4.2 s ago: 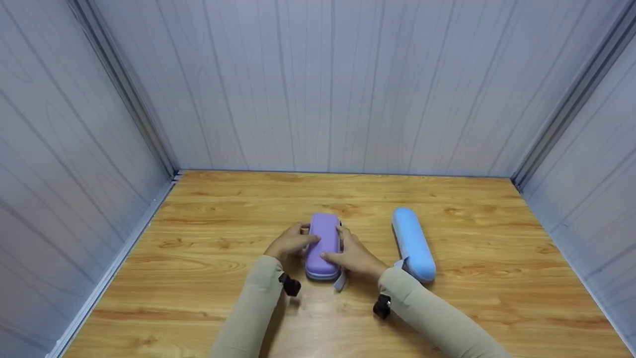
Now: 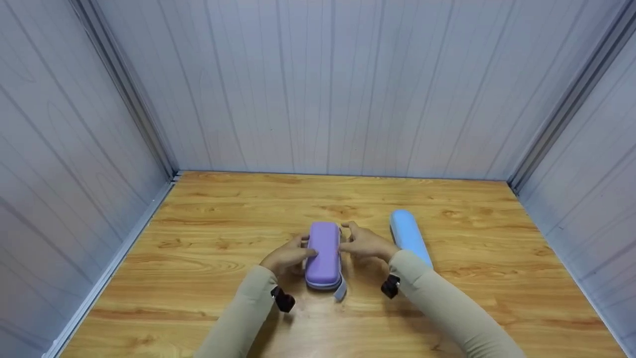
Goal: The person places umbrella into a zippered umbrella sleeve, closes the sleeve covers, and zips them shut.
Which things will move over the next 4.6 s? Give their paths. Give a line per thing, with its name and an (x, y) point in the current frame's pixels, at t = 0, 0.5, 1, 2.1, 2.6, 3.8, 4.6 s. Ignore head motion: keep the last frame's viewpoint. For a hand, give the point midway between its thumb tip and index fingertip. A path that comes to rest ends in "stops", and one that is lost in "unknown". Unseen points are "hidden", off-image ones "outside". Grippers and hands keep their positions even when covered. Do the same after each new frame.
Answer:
right hand: (337, 234) (339, 228) (336, 231) (338, 225) (335, 221) (333, 217) (328, 216)

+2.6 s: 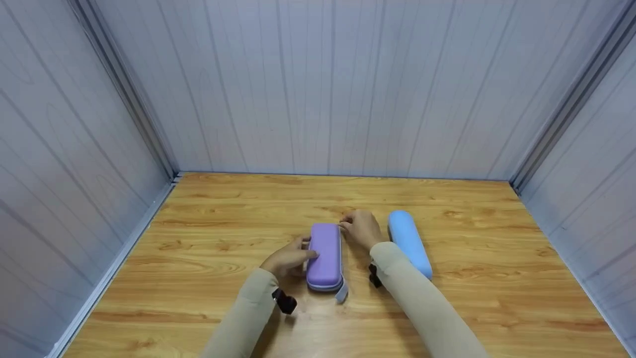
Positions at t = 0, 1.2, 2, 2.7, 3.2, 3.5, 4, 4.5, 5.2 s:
right hand: (336, 222) (334, 218) (329, 217) (322, 216) (319, 216) (318, 216) (319, 217) (326, 223) (329, 234)

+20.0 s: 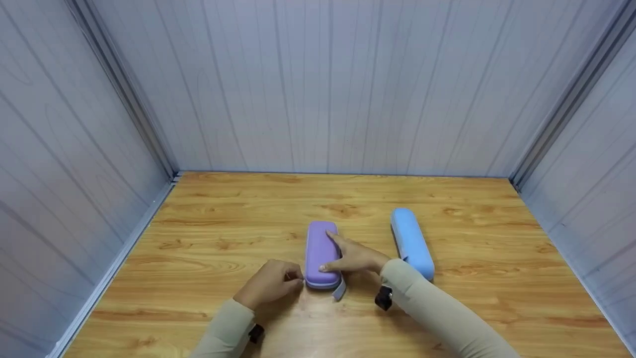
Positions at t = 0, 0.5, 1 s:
left hand: (299, 281) (303, 287) (308, 292)

